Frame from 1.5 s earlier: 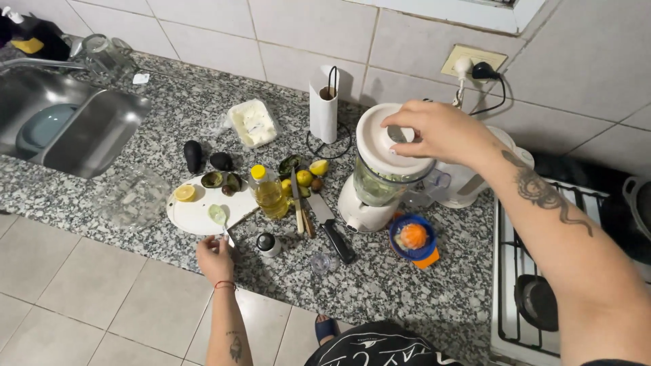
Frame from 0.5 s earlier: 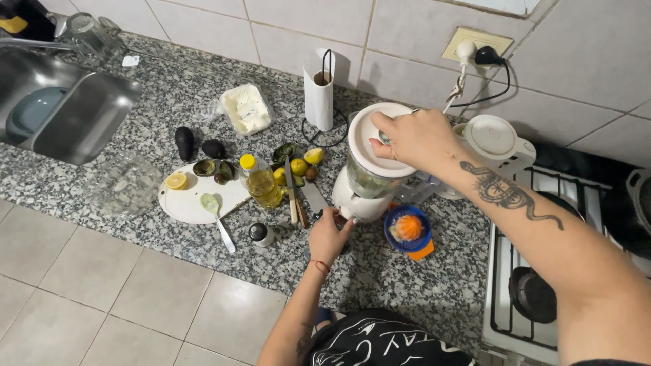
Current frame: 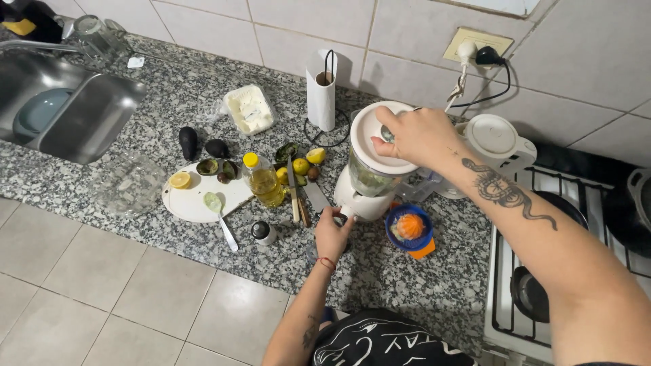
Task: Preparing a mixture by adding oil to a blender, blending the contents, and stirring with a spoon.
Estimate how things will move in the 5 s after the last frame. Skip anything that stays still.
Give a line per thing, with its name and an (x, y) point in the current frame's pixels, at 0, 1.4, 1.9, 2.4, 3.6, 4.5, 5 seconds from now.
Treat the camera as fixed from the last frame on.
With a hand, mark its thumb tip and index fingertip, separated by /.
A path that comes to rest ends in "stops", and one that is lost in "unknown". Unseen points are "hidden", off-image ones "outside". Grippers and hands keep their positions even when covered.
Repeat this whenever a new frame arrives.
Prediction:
white round blender lid: (387, 137) (392, 137) (391, 137) (404, 69) (389, 111) (366, 136) (390, 117)
clear blender jar with handle: (376, 175) (381, 175) (381, 175) (394, 114) (383, 147) (365, 172) (377, 155)
white blender motor base: (361, 200) (361, 200) (364, 200) (372, 172) (363, 181) (354, 195) (357, 190)
left hand: (355, 217)/(341, 212) (357, 215)/(341, 214) (358, 218)/(342, 212) (368, 189)/(351, 186) (357, 200)/(344, 199) (352, 211)/(337, 209) (354, 212)/(340, 209)
right hand: (372, 142)/(385, 120) (410, 193)/(434, 169) (398, 185)/(423, 173) (414, 123)/(437, 119) (400, 156)/(417, 146) (385, 178)/(406, 158) (401, 161)/(416, 149)

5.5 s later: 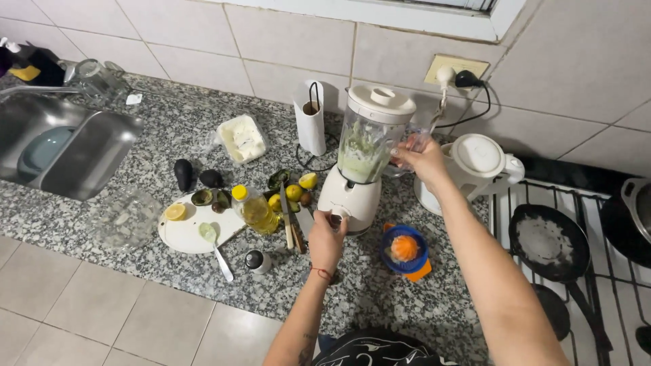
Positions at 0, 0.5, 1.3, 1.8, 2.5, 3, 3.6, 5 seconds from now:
white round blender lid: (381, 101) (360, 171) (362, 169) (362, 169) (362, 169) (362, 169) (355, 175) (355, 137)
clear blender jar with handle: (368, 144) (353, 206) (355, 207) (355, 207) (356, 207) (355, 207) (350, 212) (350, 178)
white blender motor base: (349, 201) (345, 228) (346, 228) (347, 228) (347, 228) (347, 228) (343, 230) (339, 218)
left hand: (344, 219)/(330, 217) (348, 248)/(331, 245) (349, 250)/(331, 246) (349, 250)/(331, 246) (349, 251)/(332, 246) (349, 251)/(332, 246) (341, 248)/(324, 244) (336, 238)/(323, 236)
right hand: (391, 148)/(408, 146) (379, 203)/(394, 192) (379, 207)/(392, 192) (378, 208)/(392, 194) (377, 207)/(394, 193) (377, 207)/(394, 195) (373, 212)/(384, 200) (380, 166)/(391, 173)

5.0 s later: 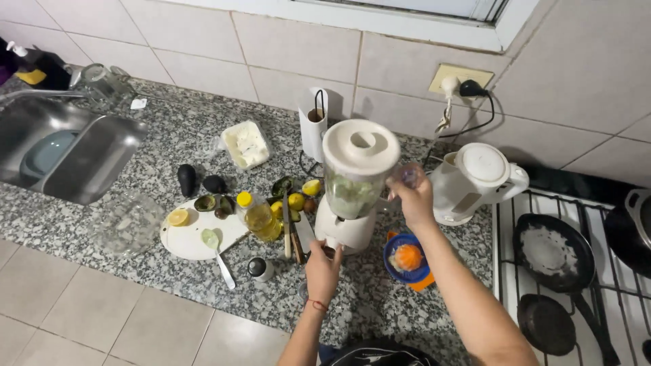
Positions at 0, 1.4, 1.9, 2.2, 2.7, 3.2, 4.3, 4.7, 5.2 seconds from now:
white round blender lid: (361, 146) (365, 145) (370, 138) (362, 149) (368, 134) (366, 170) (381, 169) stops
clear blender jar with handle: (355, 187) (361, 187) (364, 181) (359, 193) (365, 176) (362, 206) (370, 206) stops
white blender motor base: (344, 227) (357, 226) (358, 225) (357, 227) (359, 216) (359, 226) (359, 229) (360, 228) (368, 230)
left hand: (340, 247)/(326, 245) (340, 239)/(327, 239) (337, 235)/(327, 235) (336, 241)/(326, 240) (336, 229)/(327, 230) (342, 240)/(332, 240) (357, 249)/(345, 249) (356, 246)/(346, 253) (364, 257)/(347, 248)
right hand: (386, 176)/(397, 183) (384, 186)/(397, 189) (388, 182)/(401, 177) (383, 192)/(396, 185) (383, 172)/(397, 180) (382, 206)/(396, 209) (414, 194)/(414, 199) (424, 179)/(417, 195) (427, 177)/(423, 179)

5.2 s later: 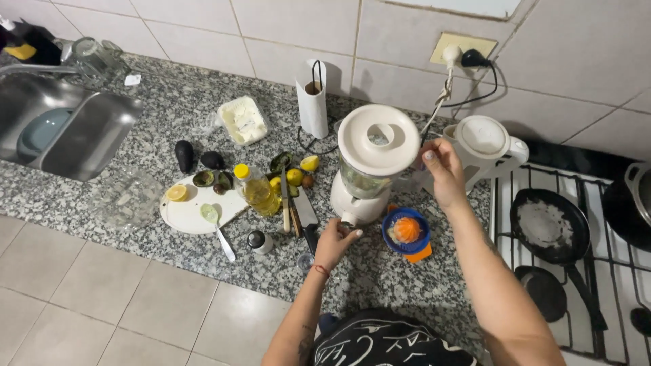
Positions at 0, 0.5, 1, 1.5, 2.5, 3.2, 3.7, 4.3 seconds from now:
white round blender lid: (378, 139) (378, 139) (373, 139) (374, 139) (427, 91) (462, 238) (463, 250) (463, 250)
clear blender jar with handle: (368, 178) (368, 178) (365, 178) (366, 178) (374, 155) (376, 151) (377, 155) (336, 166)
left hand: (362, 230)/(345, 223) (343, 213)/(348, 229) (376, 207)/(334, 176) (379, 212)/(333, 174) (389, 193)/(337, 145) (372, 226)/(349, 206) (383, 233)/(349, 199) (372, 216)/(341, 187)
right hand: (425, 148)/(421, 151) (426, 146)/(427, 143) (361, 142)/(368, 122) (361, 145)/(372, 124) (428, 96)/(439, 70) (451, 239)/(471, 212) (416, 142)/(419, 134) (343, 206)/(340, 173)

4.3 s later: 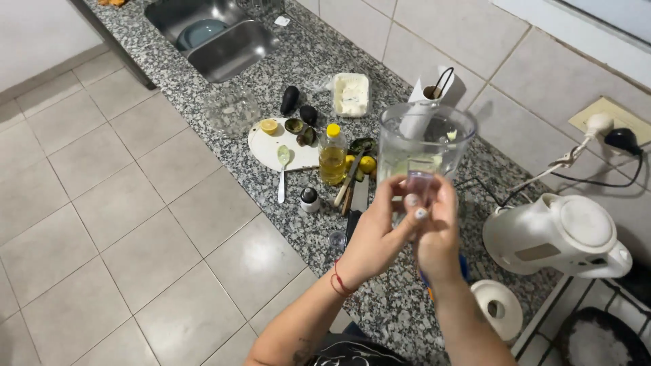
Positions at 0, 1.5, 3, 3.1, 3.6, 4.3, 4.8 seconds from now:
clear blender jar with handle: (422, 153) (233, 92) (269, 94) (266, 93) (269, 96) (269, 99) (264, 95)
metal spoon: (283, 171) (290, 62) hidden hidden (265, 67) (268, 75) (270, 81)
left hand: (430, 210)/(413, 177) (197, 109)/(192, 113) (243, 108)/(227, 112) (240, 106)/(225, 111) (244, 110)/(229, 115) (244, 113)/(228, 117) (240, 109)/(225, 114)
right hand: (410, 188)/(423, 160) (320, 103)/(325, 97) (278, 89)/(278, 91) (274, 106)/(275, 109) (267, 94)/(267, 97) (269, 97)/(270, 97) (275, 109)/(274, 110)

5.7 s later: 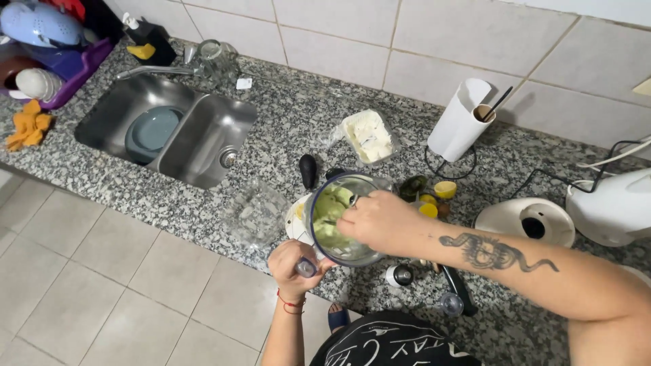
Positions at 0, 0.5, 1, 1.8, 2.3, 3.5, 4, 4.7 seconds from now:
right hand: (354, 227)/(348, 227) (365, 212)/(354, 208) (352, 199)/(356, 208) (381, 209)/(371, 211) (363, 227)/(357, 231) (361, 213)/(355, 213) (350, 220)/(347, 222) (349, 214)/(346, 209)

